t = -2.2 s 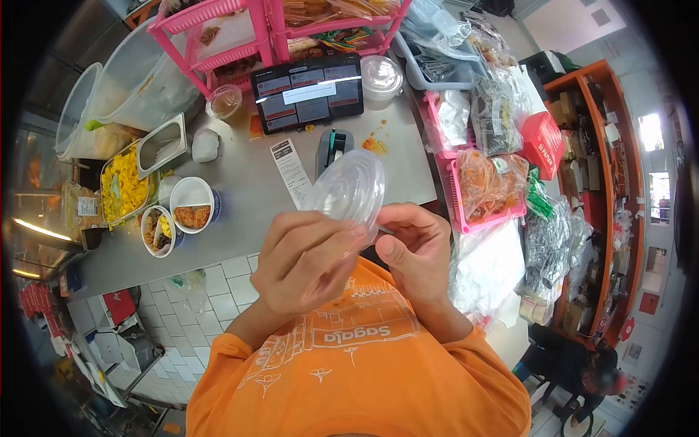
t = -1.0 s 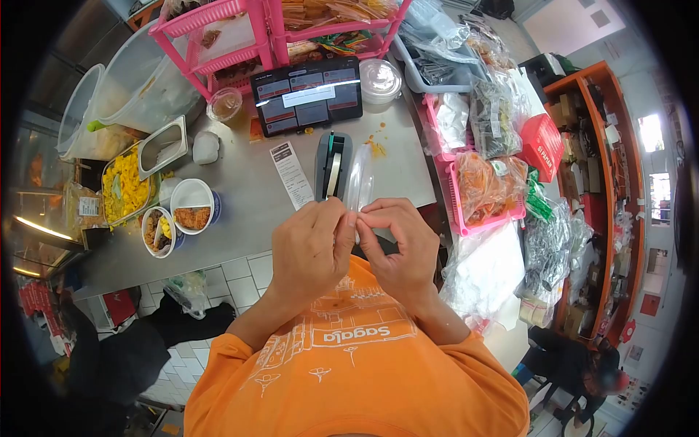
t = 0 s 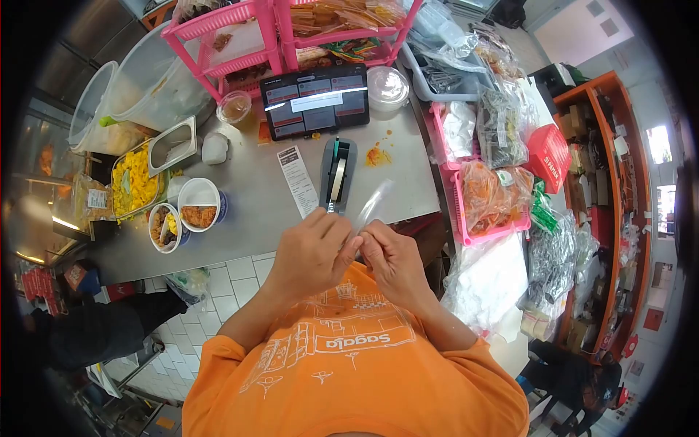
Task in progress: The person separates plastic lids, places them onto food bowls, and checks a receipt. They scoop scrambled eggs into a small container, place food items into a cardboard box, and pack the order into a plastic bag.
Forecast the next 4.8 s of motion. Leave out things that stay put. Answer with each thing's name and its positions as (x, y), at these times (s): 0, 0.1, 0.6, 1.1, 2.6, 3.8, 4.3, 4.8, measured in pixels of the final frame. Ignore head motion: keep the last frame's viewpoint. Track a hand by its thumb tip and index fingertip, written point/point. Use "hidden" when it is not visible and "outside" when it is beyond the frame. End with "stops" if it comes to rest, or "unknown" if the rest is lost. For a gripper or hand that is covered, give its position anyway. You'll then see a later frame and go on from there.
clear plastic lid: (370, 208) (358, 198) (365, 230) (359, 208) (329, 436) outside stops
clear plastic lid: (372, 208) (362, 198) (367, 230) (360, 208) (331, 436) outside stops
left hand: (355, 236)/(344, 238) (355, 235)/(345, 236) (346, 265)/(338, 263) (343, 235)/(327, 211) outside/(313, 424) outside outside outside
right hand: (368, 234)/(367, 245) (364, 232)/(365, 244) (352, 263)/(352, 269) (377, 210)/(391, 188) (333, 399)/(312, 398) outside outside outside

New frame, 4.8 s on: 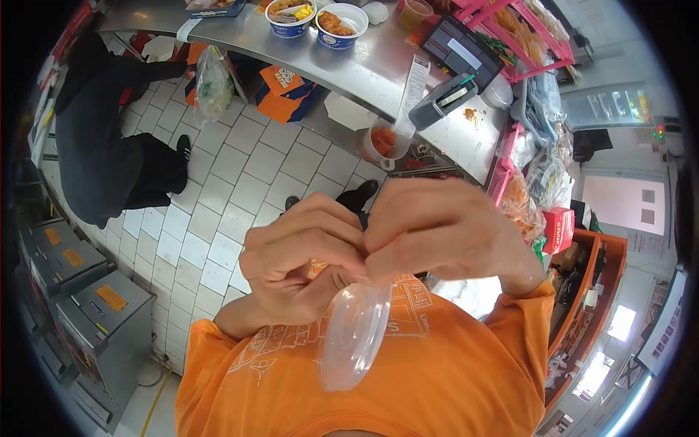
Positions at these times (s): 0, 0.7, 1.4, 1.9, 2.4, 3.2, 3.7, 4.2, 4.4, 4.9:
clear plastic lid: (354, 331) (336, 312) (396, 216) (468, 148) (474, 117) (441, 153) (455, 150) (475, 148) (473, 156) (442, 161)
clear plastic lid: (358, 331) (338, 314) (398, 218) (470, 150) (475, 118) (443, 155) (457, 152) (477, 150) (475, 158) (443, 162)
left hand: (367, 267)/(365, 264) (326, 278)/(316, 289) (433, 190)/(420, 186) (468, 133)/(469, 126) (486, 111)/(479, 106) (489, 95)/(460, 109) (493, 114)/(468, 123) (513, 113)/(503, 127) (518, 118)/(493, 131) (484, 119)/(472, 118)
right hand: (390, 279)/(383, 267) (384, 282)/(384, 274) (430, 193)/(431, 184) (477, 131)/(475, 127) (483, 110)/(481, 110) (447, 122)/(431, 124) (474, 129)/(470, 132) (477, 143)/(486, 138) (476, 141)/(485, 142) (437, 134)/(439, 129)

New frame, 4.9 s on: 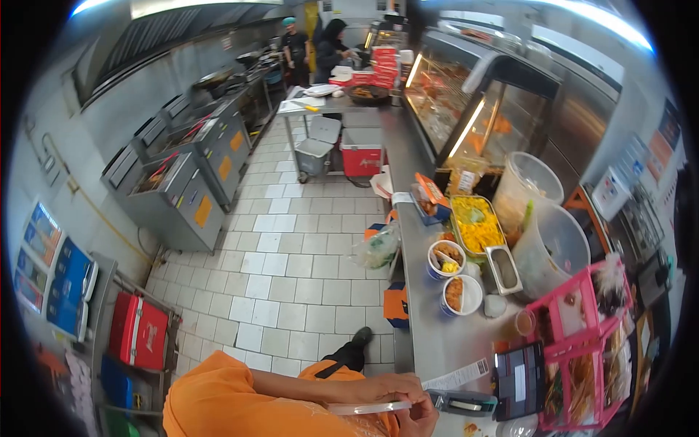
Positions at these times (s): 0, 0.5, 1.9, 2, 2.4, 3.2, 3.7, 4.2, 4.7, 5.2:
clear plastic lid: (369, 409) (302, 345) (292, 307) (294, 310) (300, 277) (416, 282) (462, 278) (464, 292) (451, 260) (438, 241)
clear plastic lid: (369, 410) (329, 354) (304, 346) (306, 348) (320, 350) (466, 363) (463, 352) (478, 334) stops
left hand: (411, 413)/(407, 407) (322, 335)/(321, 335) (316, 294)/(320, 285) (315, 295)/(319, 287) (296, 251)/(300, 263) (403, 297)/(409, 293) (444, 291)/(453, 292) (436, 263)/(442, 244) (435, 233)/(437, 223) (435, 233)/(441, 225)
right hand: (396, 401)/(402, 401) (341, 339)/(348, 340) (315, 298)/(321, 297) (318, 298)/(323, 297) (336, 314)/(343, 312) (474, 378)/(471, 376) (467, 361)/(467, 363) (483, 304)/(486, 304) (478, 270)/(479, 271) (453, 254)/(455, 257)

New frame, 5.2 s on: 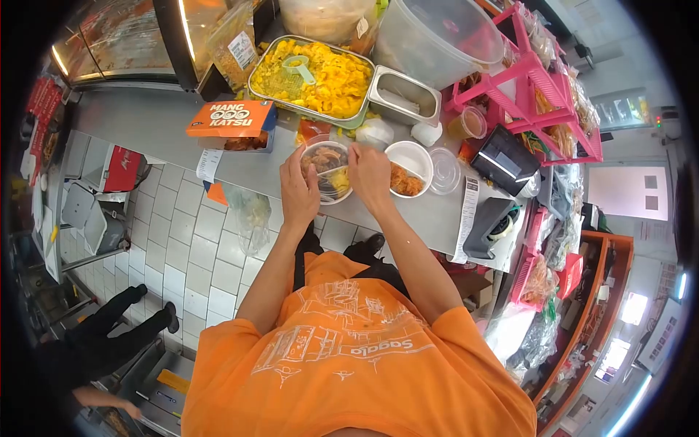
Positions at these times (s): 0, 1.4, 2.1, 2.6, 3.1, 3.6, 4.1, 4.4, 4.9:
left hand: (314, 167)/(304, 147) (344, 201)/(334, 147) (295, 148)/(300, 151) (316, 151)/(318, 151) (359, 185)/(360, 157) (377, 218)/(378, 202) (464, 249)/(476, 221) (466, 241)/(477, 210) (463, 244)/(476, 209)
right hand: (352, 153)/(353, 149) (340, 160)/(332, 153) (343, 164)/(351, 145) (334, 147)/(333, 142) (464, 236)/(453, 229) (433, 193)/(448, 155) (488, 245)/(514, 242) (494, 245)/(516, 240) (474, 245)/(502, 235)

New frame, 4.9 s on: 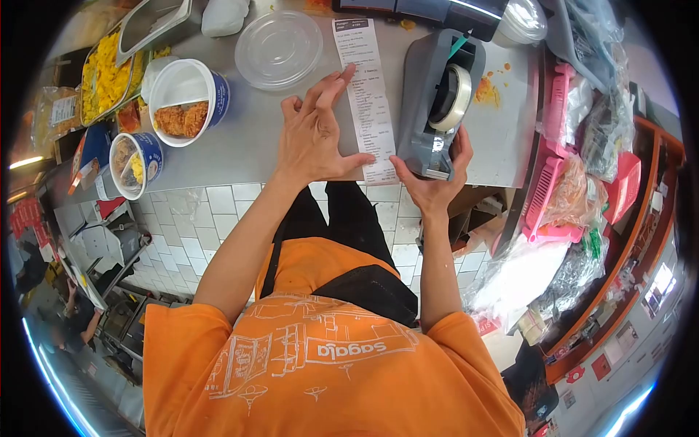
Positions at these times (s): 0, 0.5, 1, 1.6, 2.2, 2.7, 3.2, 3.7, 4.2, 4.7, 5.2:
white divided tray with fried chicken: (181, 103) (181, 103) (181, 103) (181, 103) (181, 103) (181, 103) (181, 103) (182, 103) (79, 101) (105, 132) (191, 103)
long paper receipt: (367, 99) (360, 95) (376, 93) (373, 93) (363, 83) stops
grey tape dispenser: (440, 104) (436, 100) (442, 99) (433, 96) stops
small packet of green sauce: hidden hidden hidden hidden hidden hidden hidden (287, 152) (170, 113) (185, 98) hidden
left hand: (368, 158)/(348, 88) (366, 152)/(359, 103) (370, 158)/(370, 88) (370, 160)/(364, 83) (89, 239)/(93, 234) (57, 210)/(57, 205) (60, 198)/(59, 189) (177, 99)/(182, 101) (67, 102)/(73, 91) (100, 129)/(104, 124) (187, 100)/(191, 101)
right hand: (392, 156)/(460, 124) (403, 148)/(458, 125) (406, 153)/(462, 136) (388, 152)/(442, 139) (44, 146)/(50, 136) unknown

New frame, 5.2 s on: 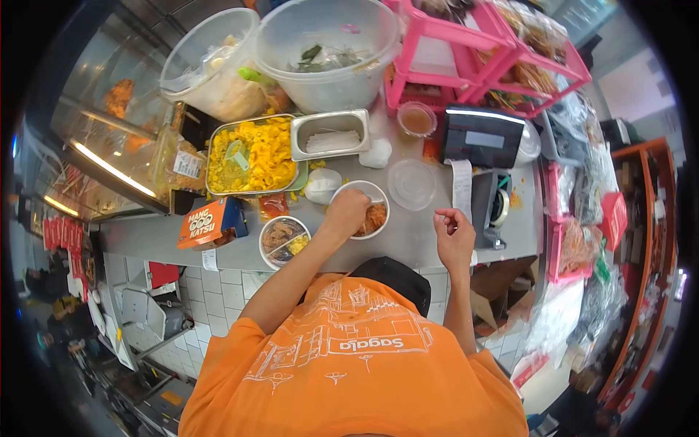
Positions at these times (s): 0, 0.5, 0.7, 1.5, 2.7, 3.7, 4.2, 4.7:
pale green plastic scoop: (237, 154) (231, 152) (224, 154) (233, 153) (316, 166) (213, 171) (256, 160) hidden
left hand: (363, 207)/(362, 208) (190, 197)/(194, 198) (193, 186)/(194, 189) (207, 185)/(208, 184) (211, 184)/(212, 186) (178, 182)/(191, 196) (370, 288)/(360, 295) (454, 252)/(457, 241)
right hand: (439, 218)/(441, 214) (235, 159)/(241, 153) (230, 156)/(236, 155) (240, 155)/(241, 159) (316, 191)/(319, 184) (232, 197)/(222, 177) (471, 287)/(469, 278) (514, 212)/(512, 211)

